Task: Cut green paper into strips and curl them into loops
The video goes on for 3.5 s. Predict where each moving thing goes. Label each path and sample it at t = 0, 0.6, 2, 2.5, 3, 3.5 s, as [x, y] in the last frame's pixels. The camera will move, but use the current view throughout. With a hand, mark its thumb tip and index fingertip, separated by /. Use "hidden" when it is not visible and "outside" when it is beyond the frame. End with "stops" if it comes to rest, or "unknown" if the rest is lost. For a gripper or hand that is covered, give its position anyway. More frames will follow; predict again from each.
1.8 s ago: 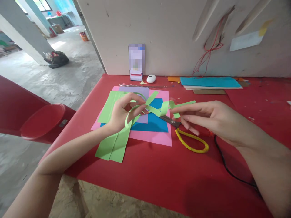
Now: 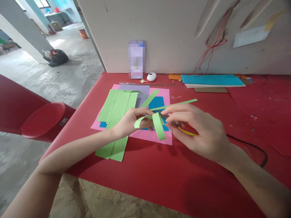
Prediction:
curled green paper strip: [157, 123] [157, 130] [159, 120] [159, 121] [161, 122] [167, 120]
left hand: [155, 125]/[157, 123] [162, 140]/[161, 135] [156, 124]/[157, 123] [155, 120]/[156, 119] [152, 118]/[163, 116] [158, 131]/[166, 111]
right hand: [173, 123]/[163, 126] [173, 130]/[164, 135] [183, 115]/[174, 121] [175, 115]/[171, 111] [173, 118]/[170, 116] [175, 117]/[170, 115]

